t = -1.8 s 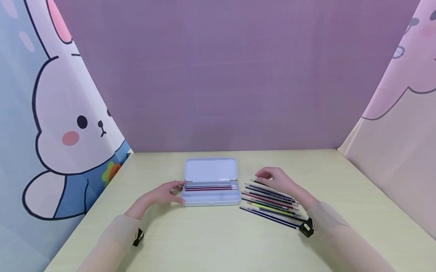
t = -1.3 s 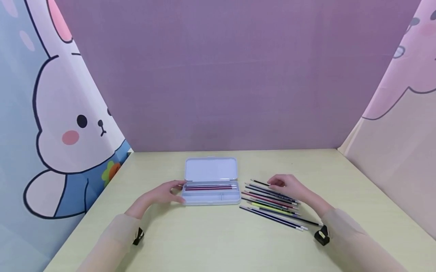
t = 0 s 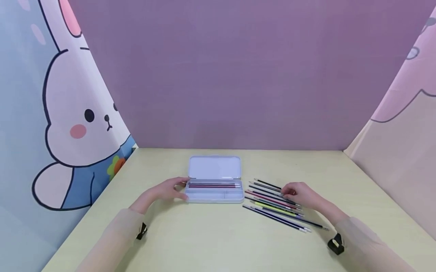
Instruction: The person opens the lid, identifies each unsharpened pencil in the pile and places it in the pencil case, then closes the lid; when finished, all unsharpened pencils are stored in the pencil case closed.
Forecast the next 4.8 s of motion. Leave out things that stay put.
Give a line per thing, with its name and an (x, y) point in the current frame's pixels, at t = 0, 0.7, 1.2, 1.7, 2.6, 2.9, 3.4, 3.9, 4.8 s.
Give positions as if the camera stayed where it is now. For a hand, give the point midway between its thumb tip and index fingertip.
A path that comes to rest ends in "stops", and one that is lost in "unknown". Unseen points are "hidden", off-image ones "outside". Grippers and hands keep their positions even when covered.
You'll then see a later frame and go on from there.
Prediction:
dark blue unsharpened pencil: (274, 194) (274, 194) (275, 191) (274, 187) (265, 182) (259, 182) (249, 182) (238, 180) (221, 180)
right hand: (281, 197) (282, 199) (285, 195) (286, 191) (277, 186) (271, 186) (261, 184) (250, 181) (234, 182)

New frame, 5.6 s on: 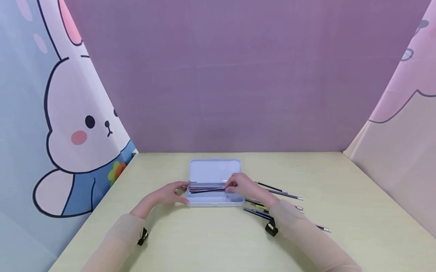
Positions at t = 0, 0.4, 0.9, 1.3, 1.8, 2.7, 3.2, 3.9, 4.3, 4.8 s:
right hand: (224, 190) (224, 191) (223, 191) (222, 192) (222, 192) (230, 186) (237, 183) (255, 186) (263, 193) (271, 201)

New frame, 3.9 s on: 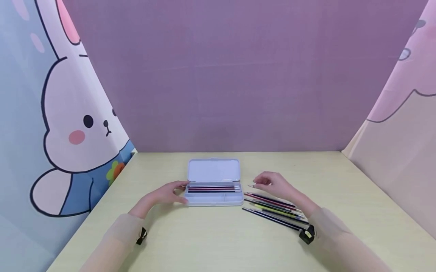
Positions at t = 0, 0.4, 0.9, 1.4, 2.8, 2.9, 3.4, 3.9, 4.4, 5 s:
red unsharpened pencil: (272, 202) (272, 202) (272, 202) (272, 202) (272, 198) (272, 197) (271, 191) (264, 184) (251, 181) (239, 179)
right hand: (253, 185) (261, 192) (270, 200) (275, 203) (281, 205) (281, 204) (281, 194) (276, 190) (264, 186) (251, 182)

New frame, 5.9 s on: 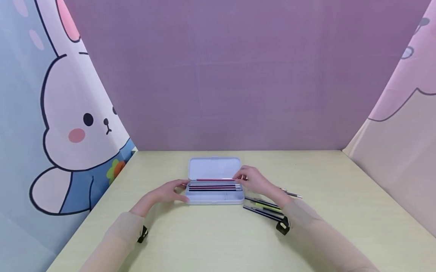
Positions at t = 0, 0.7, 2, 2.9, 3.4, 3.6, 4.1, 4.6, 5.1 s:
red unsharpened pencil: (221, 180) (214, 188) stops
right hand: (233, 181) (223, 188) (222, 190) (225, 184) (235, 181) (239, 179) (247, 180) (259, 183) (270, 193)

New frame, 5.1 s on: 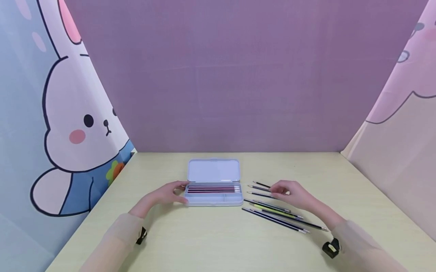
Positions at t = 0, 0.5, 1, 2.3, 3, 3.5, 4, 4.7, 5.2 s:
black unsharpened pencil: (272, 208) (272, 208) (272, 208) (272, 207) (274, 206) (275, 203) (272, 195) (257, 185) (246, 181)
right hand: (270, 194) (277, 205) (280, 209) (283, 212) (286, 209) (287, 204) (286, 198) (271, 189) (259, 184)

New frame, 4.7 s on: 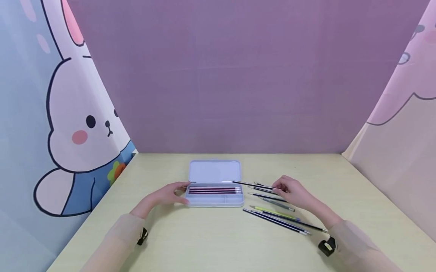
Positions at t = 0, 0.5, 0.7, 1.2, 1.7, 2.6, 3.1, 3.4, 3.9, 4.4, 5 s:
black unsharpened pencil: (258, 186) (247, 182) (241, 181) (229, 180) (218, 185) (214, 191) stops
right hand: (272, 190) (260, 185) (255, 184) (243, 183) (234, 184) (227, 190) (225, 191) (224, 192) (224, 191) (229, 188) (241, 189)

